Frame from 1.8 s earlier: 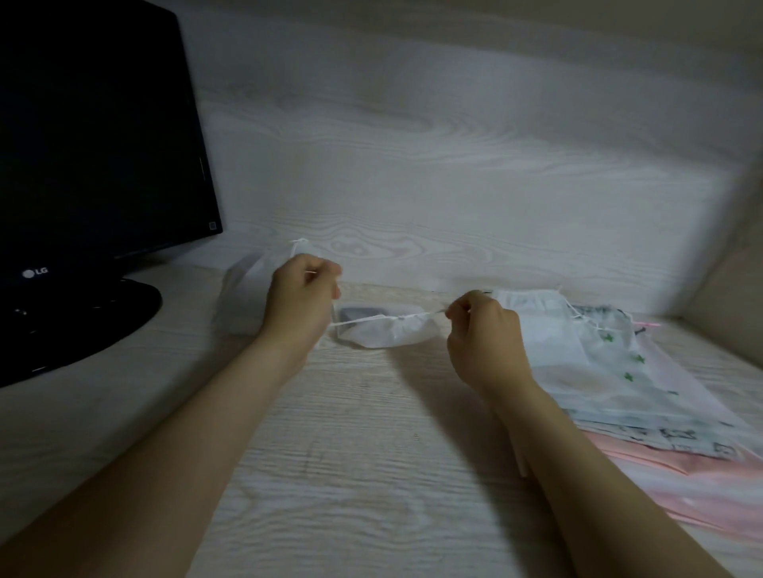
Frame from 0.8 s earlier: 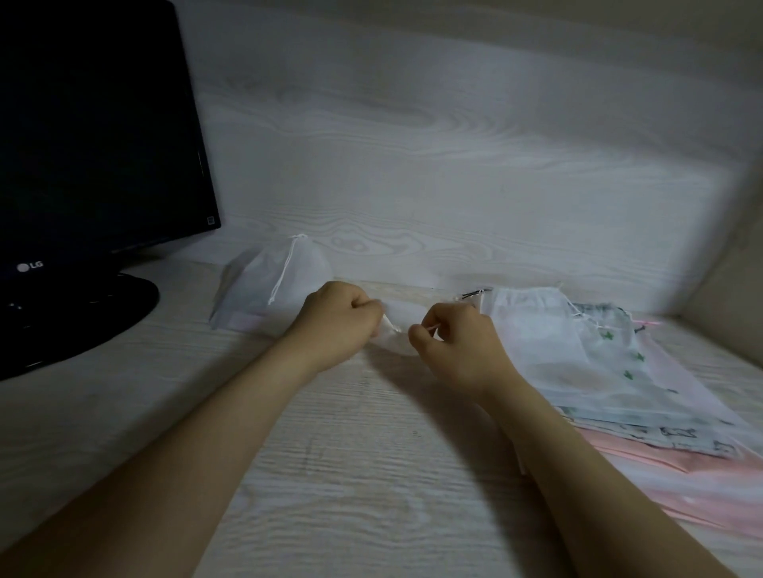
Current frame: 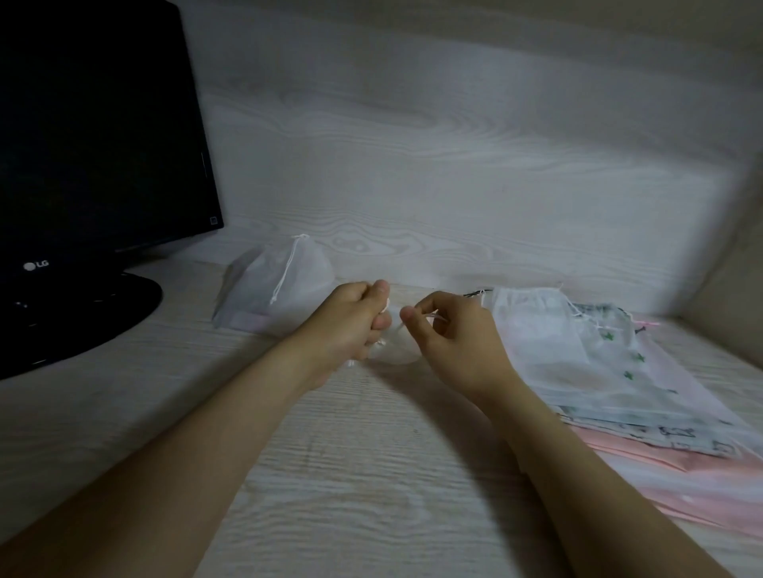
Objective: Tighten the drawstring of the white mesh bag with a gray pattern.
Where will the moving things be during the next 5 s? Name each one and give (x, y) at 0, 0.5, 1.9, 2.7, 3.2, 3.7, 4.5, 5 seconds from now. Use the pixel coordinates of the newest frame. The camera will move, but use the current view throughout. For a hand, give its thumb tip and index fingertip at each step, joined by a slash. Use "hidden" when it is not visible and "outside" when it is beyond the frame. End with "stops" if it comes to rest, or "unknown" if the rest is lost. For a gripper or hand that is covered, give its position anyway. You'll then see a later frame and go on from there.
left hand: (387, 283)/(382, 309) (395, 296)/(398, 326) (407, 343)/(403, 357) (395, 315)/(400, 328) (396, 317)/(404, 327) (393, 314)/(401, 319) (389, 342)/(395, 329) (384, 322)/(384, 317)
right hand: (408, 306)/(412, 322) (404, 307)/(398, 319) (416, 321)/(420, 342) (405, 322)/(404, 320) (409, 324)/(412, 329) (392, 329)/(399, 315) (407, 335)/(396, 342) (399, 325)/(393, 332)

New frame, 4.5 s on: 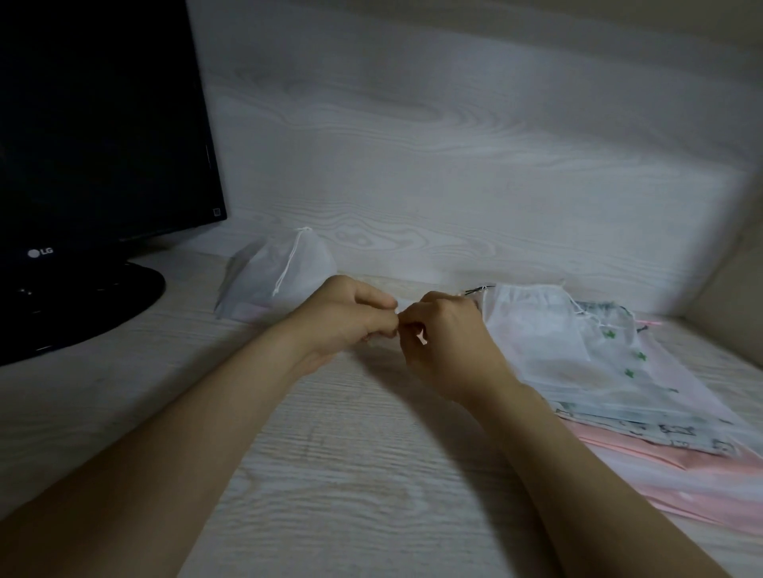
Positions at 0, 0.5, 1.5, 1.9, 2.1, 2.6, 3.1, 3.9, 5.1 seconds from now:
white mesh drawstring bag with dark cable inside: (391, 338) (391, 334) (400, 332) (406, 338) (396, 337) (391, 329) (395, 319) (405, 313) (395, 299)
left hand: (390, 335)/(396, 322) (385, 315)/(386, 310) (378, 278)/(382, 313) (396, 282)/(402, 320) (385, 290)/(387, 313) (366, 299)/(339, 315) (362, 276)/(338, 316) (379, 263)/(358, 315) (374, 306)/(378, 268)
right hand: (408, 329)/(397, 336) (401, 319)/(395, 325) (412, 311)/(405, 313) (406, 312)/(401, 315) (403, 316)/(399, 318) (417, 319)/(411, 324) (428, 294)/(429, 309) (451, 294)/(443, 306) (477, 253)/(472, 252)

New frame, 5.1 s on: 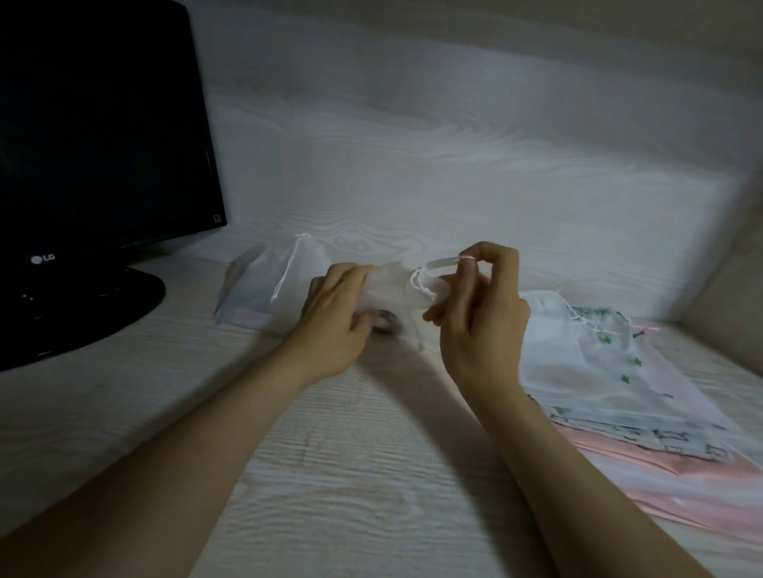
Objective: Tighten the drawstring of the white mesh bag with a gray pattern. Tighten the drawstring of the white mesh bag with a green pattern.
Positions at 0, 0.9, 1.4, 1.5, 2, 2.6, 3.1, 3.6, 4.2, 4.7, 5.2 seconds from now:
white mesh drawstring bag with dark cable inside: (391, 305) (273, 289) (292, 282) (215, 287) (269, 296) stops
empty white mesh drawstring bag: (556, 346) (556, 346) (556, 346) (556, 346) (556, 346) (531, 316) (492, 269) (399, 312) (387, 298) (398, 318) (395, 308)
left hand: (371, 311)/(375, 274) (258, 258)/(248, 252) (278, 299)/(302, 284) (296, 294)/(321, 287) (406, 354)/(421, 355) (411, 355)/(423, 349) (409, 354)/(422, 352) (362, 305)/(352, 241) (351, 275)/(341, 285) (361, 314)/(349, 316) (358, 310)/(361, 322)
right hand: (472, 260)/(467, 259) (317, 307)/(308, 291) (336, 323)/(327, 312) (346, 312)/(337, 308) (477, 345)/(479, 332) (512, 346)/(504, 337) (504, 310)/(498, 277) (442, 311)/(428, 305) (432, 317)/(424, 302) (458, 284)/(453, 288) (430, 317)/(431, 306)

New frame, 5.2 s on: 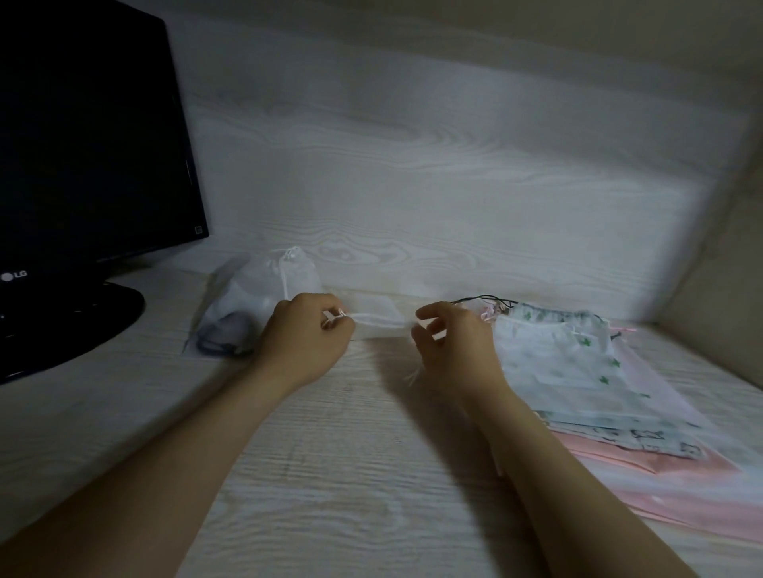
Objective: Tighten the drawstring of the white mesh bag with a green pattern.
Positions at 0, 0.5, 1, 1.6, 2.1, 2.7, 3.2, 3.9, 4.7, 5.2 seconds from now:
empty white mesh drawstring bag: (379, 317) (370, 314) (369, 314) (366, 316) (364, 316) (360, 314) (374, 327) (380, 326) (368, 337) (389, 329)
left hand: (341, 320)/(345, 332) (321, 300)/(320, 330) (302, 268)/(302, 306) (294, 268)/(306, 291) (287, 251)/(299, 277) (309, 283)/(285, 286) (348, 309)/(354, 306) (351, 306)/(340, 309) (335, 307)/(343, 307) (361, 328)/(376, 323)
right hand: (414, 325)/(415, 315) (418, 313)/(414, 334) (431, 309)/(423, 329) (419, 321)/(411, 330) (430, 308)/(420, 308) (463, 283)/(444, 277) (406, 315)/(407, 331) (427, 308)/(427, 332) (397, 348)/(374, 328) (374, 364)/(351, 356)

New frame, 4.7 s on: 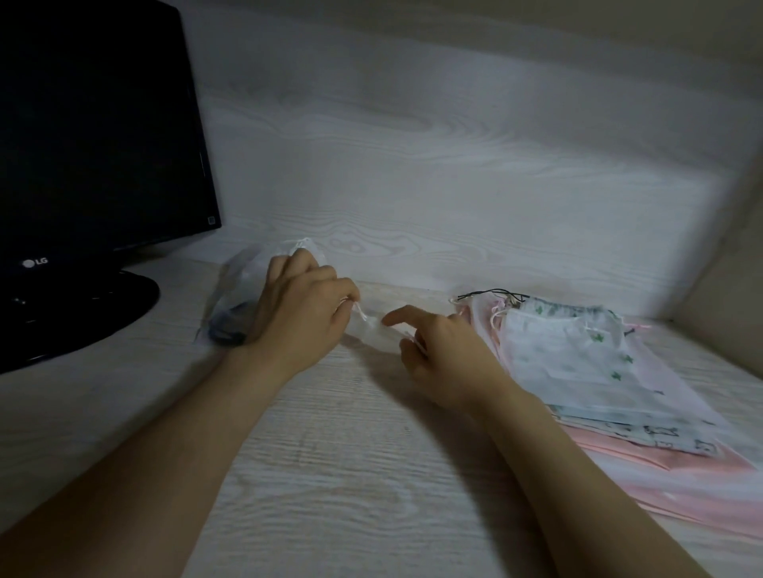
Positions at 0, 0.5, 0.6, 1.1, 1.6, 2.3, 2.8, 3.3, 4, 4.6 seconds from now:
empty white mesh drawstring bag: (379, 328) (399, 321) (403, 321) (398, 337) (399, 342) (400, 360) (398, 355) (395, 369) (381, 361) (381, 350)
left hand: (346, 298)/(354, 298) (372, 319)/(387, 314) (381, 322)/(393, 316) (384, 344)/(385, 297) (390, 345)/(402, 285) (401, 337)/(395, 299) (390, 333)/(386, 351) (397, 332)/(406, 348) (399, 328)/(393, 346) (376, 349)/(377, 322)
right hand: (408, 340)/(384, 319) (385, 355)/(362, 346) (386, 355)/(361, 349) (420, 330)/(412, 318) (426, 320)/(407, 315) (411, 305)/(403, 311) (435, 307)/(416, 316) (419, 297)/(416, 275) (375, 339)/(381, 318) (398, 326)/(387, 332)

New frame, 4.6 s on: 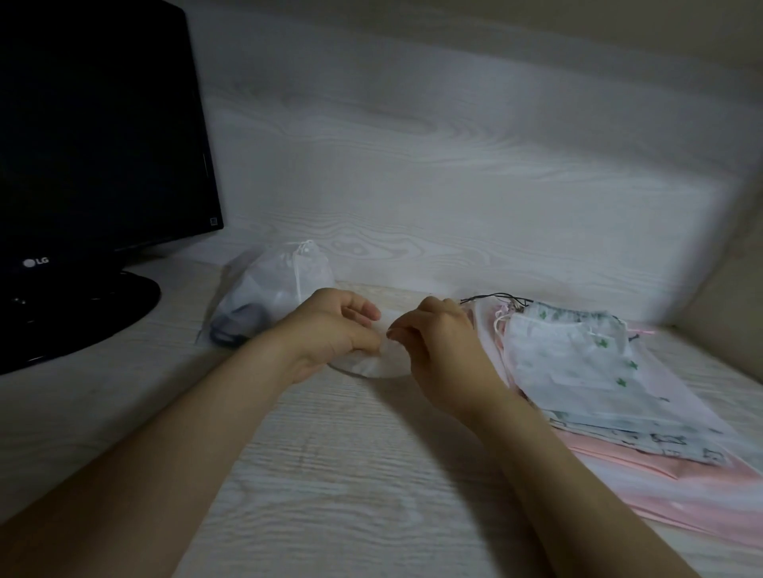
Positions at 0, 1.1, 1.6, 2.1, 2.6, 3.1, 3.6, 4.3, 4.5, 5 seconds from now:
empty white mesh drawstring bag: (384, 354) (396, 333) (392, 333) (384, 323) (374, 318) (387, 328) (385, 334) (390, 333) (391, 328) (389, 334)
left hand: (380, 353)/(380, 325) (376, 285)/(380, 340) (386, 304)/(384, 337) (343, 289)/(320, 332) (317, 279)/(303, 318) (397, 342)/(351, 361) (386, 337)/(358, 353) (381, 332)/(378, 339) (383, 329)/(388, 335) (374, 319)/(376, 331)
right hand: (402, 329)/(390, 335) (415, 307)/(405, 323) (418, 322)/(402, 327) (423, 320)/(418, 329) (416, 311)/(414, 300) (409, 335)/(406, 342) (400, 335)/(394, 336) (406, 324)/(402, 333) (407, 315)/(414, 340) (404, 314)/(420, 328)

